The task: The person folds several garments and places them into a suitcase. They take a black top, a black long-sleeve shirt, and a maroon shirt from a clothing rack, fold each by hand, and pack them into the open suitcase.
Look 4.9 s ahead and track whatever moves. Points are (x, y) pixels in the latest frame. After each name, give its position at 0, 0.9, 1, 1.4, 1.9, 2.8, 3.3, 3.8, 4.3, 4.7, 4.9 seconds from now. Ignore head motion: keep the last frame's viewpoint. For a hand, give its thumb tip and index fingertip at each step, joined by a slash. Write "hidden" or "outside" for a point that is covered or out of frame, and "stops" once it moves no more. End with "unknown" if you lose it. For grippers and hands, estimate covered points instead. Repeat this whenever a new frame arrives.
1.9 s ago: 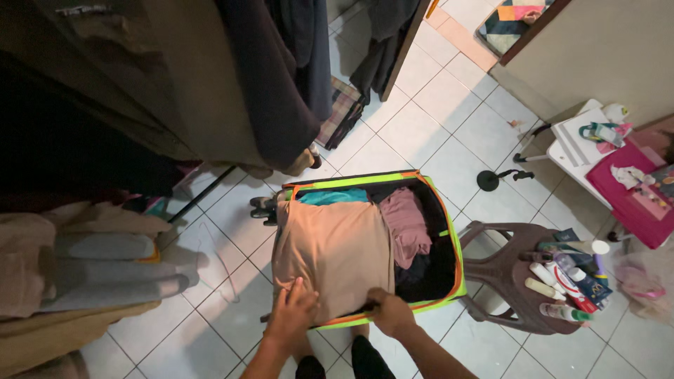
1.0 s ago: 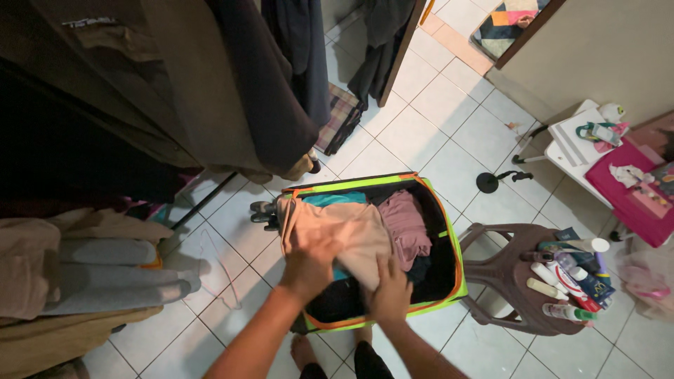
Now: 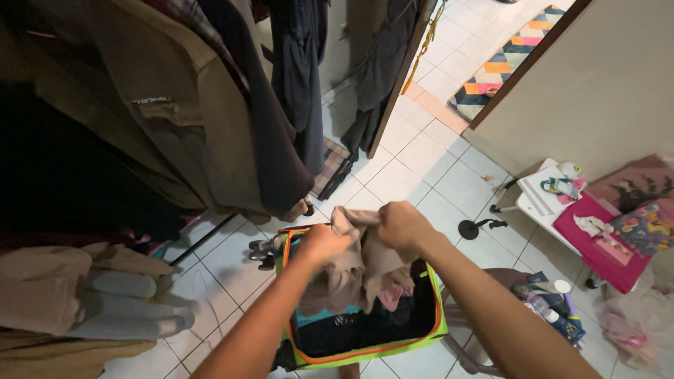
beige garment: (356, 258) (366, 211) (364, 210) (382, 249) (394, 289) (390, 243) (384, 252) (383, 251) (395, 262) stops
left hand: (355, 236)/(335, 252) (346, 239)/(368, 247) (324, 236)/(363, 226) (355, 249)/(377, 245) (372, 280)/(379, 278) (402, 270)/(394, 234) (400, 285)/(391, 243) (394, 265)/(391, 239) (336, 259)/(322, 235) (335, 260)/(319, 238) (332, 263)/(318, 243)
right hand: (383, 224)/(384, 225) (384, 234)/(381, 210) (377, 248)/(369, 232) (390, 275)/(389, 236) (407, 278)/(394, 282) (392, 245)/(392, 227) (393, 243)/(395, 234) (393, 245)/(394, 232) (334, 263)/(336, 240) stops

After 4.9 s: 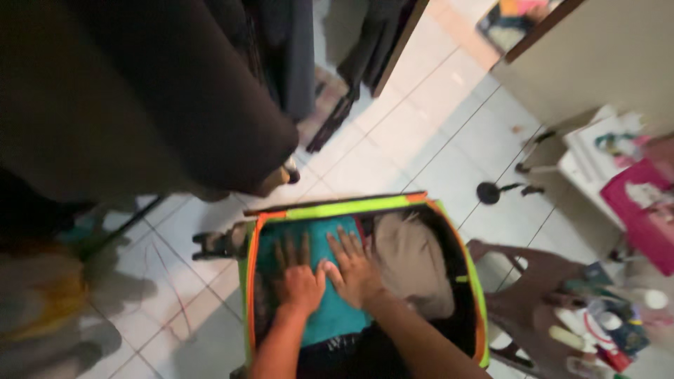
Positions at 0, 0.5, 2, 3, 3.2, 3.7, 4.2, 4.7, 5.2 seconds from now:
left hand: (325, 266)/(305, 237) (286, 287)/(267, 242) unknown
right hand: (328, 266)/(332, 234) (317, 274)/(326, 220) unknown

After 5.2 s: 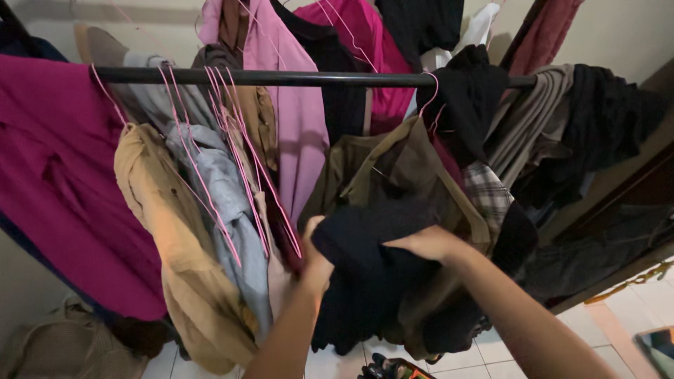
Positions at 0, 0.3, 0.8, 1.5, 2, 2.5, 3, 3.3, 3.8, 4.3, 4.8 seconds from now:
black long-sleeve top: (366, 268) (359, 272) (335, 288) (304, 310) (314, 313) (337, 317) (329, 334) (321, 351) (289, 337) (275, 360) outside
long charcoal-black garment: hidden (405, 229) (392, 208) (407, 149) (398, 166) stops
left hand: (338, 228)/(335, 221) (342, 236)/(341, 225) (331, 261)/(327, 246) (305, 280)/(312, 277) (316, 282)/(322, 276) (338, 291)/(340, 280) (303, 299)/(305, 297) (276, 314)/(280, 301) (178, 261)/(183, 259) (185, 262)/(181, 249) (333, 318)/(344, 310)
right hand: (386, 244)/(384, 233) (388, 227)/(388, 205) (417, 151)/(418, 165) outside (388, 55)/(397, 64) (386, 201)/(379, 196) (367, 360)/(363, 348) (391, 310)/(393, 296) (406, 280)/(409, 288) (399, 295)/(403, 296) (388, 340)/(399, 342)

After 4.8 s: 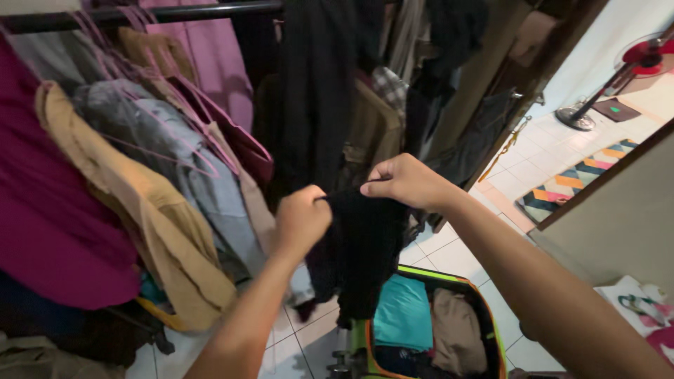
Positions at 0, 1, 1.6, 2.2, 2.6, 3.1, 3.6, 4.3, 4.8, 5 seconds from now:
black long-sleeve top: (358, 253) (415, 202) (436, 199) (427, 193) (446, 189) (467, 206) (467, 231) (471, 236) (472, 222) (460, 213)
left hand: (321, 201)/(326, 196) (364, 110)/(353, 108) (350, 104)/(352, 95) (388, 101)/(391, 91) (362, 112)/(368, 100) (385, 109)/(407, 105) (475, 119)/(485, 129) (519, 139)/(515, 124) (466, 176)/(455, 169) (452, 141)/(453, 118)
right hand: (366, 191)/(373, 194) (560, 109)/(543, 112) (583, 107)/(570, 94) (574, 110)/(590, 103) (623, 85)/(627, 85) (603, 130)/(587, 116) (556, 156)/(553, 159) (521, 142)/(509, 134) (529, 143)/(530, 145) (532, 140)/(523, 136)

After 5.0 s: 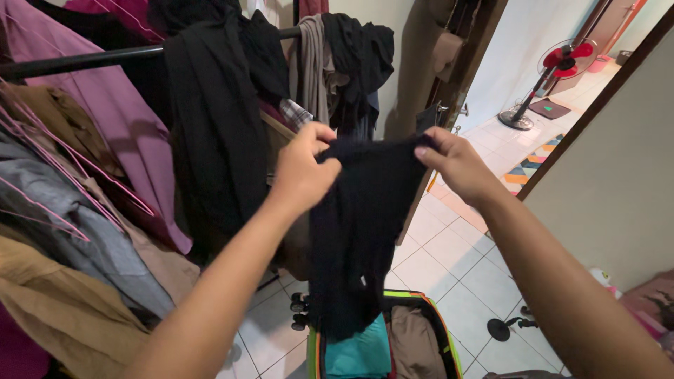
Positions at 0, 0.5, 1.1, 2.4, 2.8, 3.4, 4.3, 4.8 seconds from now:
black long-sleeve top: (358, 232) (354, 254) (329, 228) (234, 173) (228, 183) (214, 199) (319, 182) (362, 210)
left hand: (334, 162)/(334, 139) (393, 180)/(378, 160) (367, 151)/(369, 148) (233, 75)/(221, 66) (223, 74)/(210, 69) (179, 82)/(153, 57) (324, 70)/(314, 55) (375, 68)/(360, 71)
right hand: (418, 152)/(411, 148) (379, 147)/(386, 153) (361, 209)/(375, 203) (277, 319)/(291, 320) (274, 303)/(276, 286) (338, 271)/(343, 265) (428, 291)/(433, 287) (372, 314)/(373, 310)

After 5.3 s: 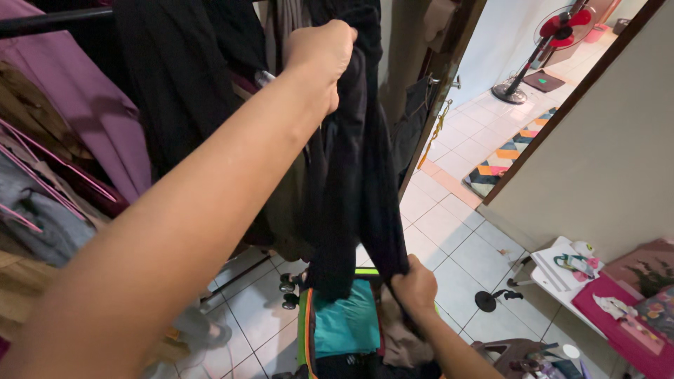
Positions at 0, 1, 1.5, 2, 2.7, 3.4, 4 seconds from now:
black long-sleeve top: (353, 179) (389, 203) (353, 245) (382, 296) (382, 239) (412, 267) (424, 294)
left hand: (350, 31)/(338, 39) (438, 35)/(446, 45) (386, 87)/(373, 94) (362, 210)/(352, 218) (410, 265)/(405, 257) (390, 243)/(382, 227) (403, 285)/(394, 250)
right hand: (398, 273)/(402, 267) (375, 246)/(360, 245) (346, 310)/(333, 320) (388, 256)/(373, 257) (371, 251)/(369, 253) (371, 267)/(370, 236) (417, 280)/(406, 257)

